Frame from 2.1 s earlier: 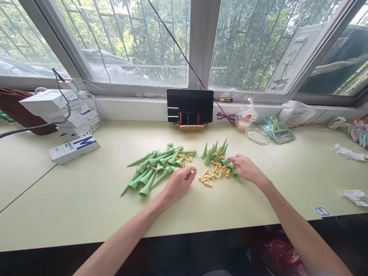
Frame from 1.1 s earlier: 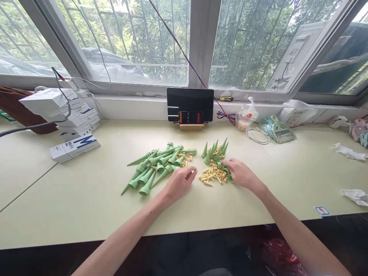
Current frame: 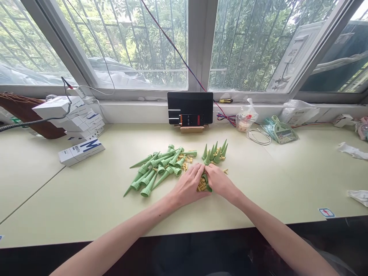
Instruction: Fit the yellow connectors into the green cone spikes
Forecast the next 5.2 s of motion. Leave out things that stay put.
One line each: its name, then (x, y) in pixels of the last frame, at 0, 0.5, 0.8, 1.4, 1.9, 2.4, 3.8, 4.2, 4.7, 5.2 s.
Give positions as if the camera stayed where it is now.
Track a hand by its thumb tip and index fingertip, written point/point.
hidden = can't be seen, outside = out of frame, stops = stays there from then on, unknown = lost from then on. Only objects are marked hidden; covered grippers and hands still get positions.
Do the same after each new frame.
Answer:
green cone spike: (208, 186) (203, 180) (207, 178) (207, 178) (201, 178) (201, 178) (201, 178) (201, 178) (201, 178) (206, 178)
green cone spike: (208, 168) (203, 168) (208, 168) (201, 166) stops
pile of yellow connectors: (202, 183) (194, 182) (191, 179) (184, 172) (183, 174) (185, 169) stops
small yellow connector: hidden hidden hidden hidden hidden hidden (191, 163) (189, 160) (200, 161) (208, 160)
left hand: (211, 194)/(208, 166) (200, 187)/(205, 166) (208, 187)/(210, 171) (201, 181)/(205, 178) (205, 190)/(206, 190) (197, 186)/(196, 183) (190, 166)/(192, 168) (187, 165)/(189, 165) (194, 169)/(194, 170) (201, 182)/(197, 183)
right hand: (209, 173)/(204, 175) (207, 167)/(202, 167) (227, 168)/(223, 167) (222, 171)/(215, 166) (219, 170)/(214, 165) (215, 170)/(211, 165) (218, 173)/(216, 178) (190, 161)/(189, 165) (203, 161)/(201, 166) (210, 158)/(210, 163)

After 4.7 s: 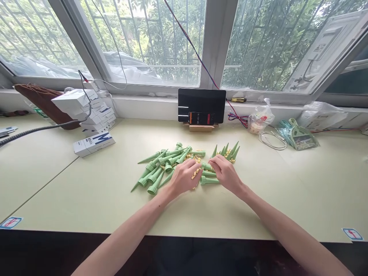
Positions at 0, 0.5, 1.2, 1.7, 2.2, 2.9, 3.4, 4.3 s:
green cone spike: (210, 181) (216, 181) (213, 175) (216, 181) (212, 180) (217, 189) (209, 181) (203, 159)
small yellow connector: (209, 162) (218, 161) (221, 158) (217, 162) (215, 162) (215, 163) (215, 163) (211, 166)
left hand: (202, 170)/(201, 170) (208, 183)/(203, 184) (207, 178)/(205, 175) (213, 188)/(208, 189) (208, 186)/(204, 187) (213, 197)/(209, 197) (207, 188)/(203, 189) (204, 164)/(206, 165)
right hand: (212, 162)/(209, 167) (219, 159)/(219, 164) (223, 156)/(224, 161) (218, 159)/(220, 165) (217, 161)/(219, 166) (217, 161)/(218, 167) (216, 162)/(217, 167) (216, 165)/(215, 167)

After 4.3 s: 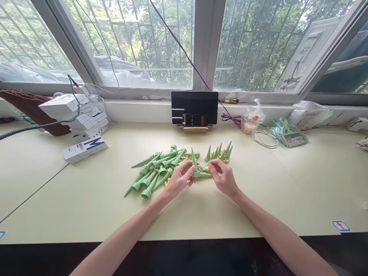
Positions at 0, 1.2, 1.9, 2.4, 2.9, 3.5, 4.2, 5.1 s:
green cone spike: (194, 161) (195, 161) (196, 161) (196, 163) (197, 164) (196, 162) (199, 165) (202, 167)
left hand: (198, 166)/(201, 167) (199, 167)/(199, 169) (202, 171)/(202, 167) (202, 174)/(201, 165) (203, 176)/(201, 167) (201, 172)/(198, 163) (202, 177)/(201, 167) (203, 179)/(203, 168)
right hand: (210, 166)/(209, 169) (207, 169)/(204, 169) (207, 168)/(204, 168) (207, 168)/(204, 169) (207, 168)/(206, 172) (205, 169)/(204, 167) (206, 168)/(211, 176) (207, 168)/(215, 177)

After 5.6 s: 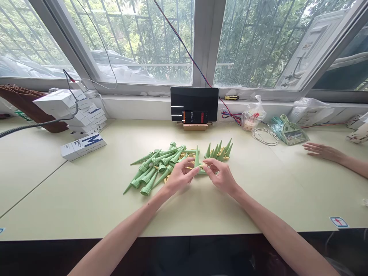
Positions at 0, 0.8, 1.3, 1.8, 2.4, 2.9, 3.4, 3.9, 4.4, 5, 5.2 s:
green cone spike: (197, 159) (198, 160) (199, 160) (200, 161) (196, 158) (196, 158) (198, 160) (201, 162) (202, 166) (199, 160) (198, 158)
right hand: (204, 167)/(202, 163) (204, 170)/(204, 175) (205, 168)/(210, 177) (206, 163)/(210, 175) (204, 165)/(203, 167) (203, 168)/(201, 166) (204, 167)/(205, 172) (206, 166)/(213, 175) (206, 164)/(213, 175) (205, 166)/(203, 164) (203, 167)/(201, 164)

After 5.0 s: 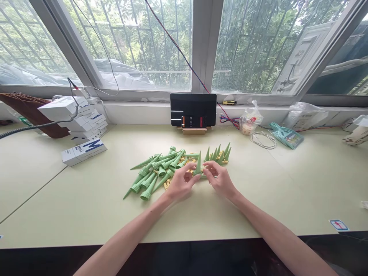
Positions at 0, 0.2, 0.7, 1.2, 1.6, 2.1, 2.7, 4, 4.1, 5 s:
right hand: (204, 169)/(203, 168) (203, 171)/(201, 168) (204, 171)/(203, 176) (205, 170)/(209, 180) (204, 169)/(208, 179) (202, 173)/(201, 169) (202, 174)/(202, 172) (205, 169)/(213, 180) (205, 169)/(213, 180) (204, 171)/(200, 170)

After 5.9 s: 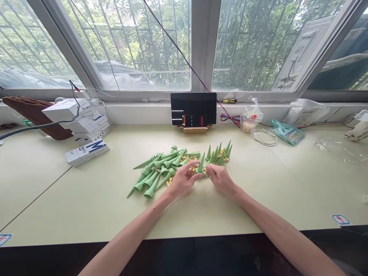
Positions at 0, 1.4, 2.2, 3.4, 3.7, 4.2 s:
left hand: (202, 174)/(200, 165) (202, 171)/(198, 165) (202, 172)/(200, 164) (201, 172)/(200, 164) (201, 169)/(199, 163) (200, 167)/(199, 163)
right hand: (207, 167)/(209, 177) (205, 171)/(200, 170) (207, 170)/(202, 173) (205, 170)/(208, 180) (205, 168)/(203, 166) (205, 171)/(201, 166)

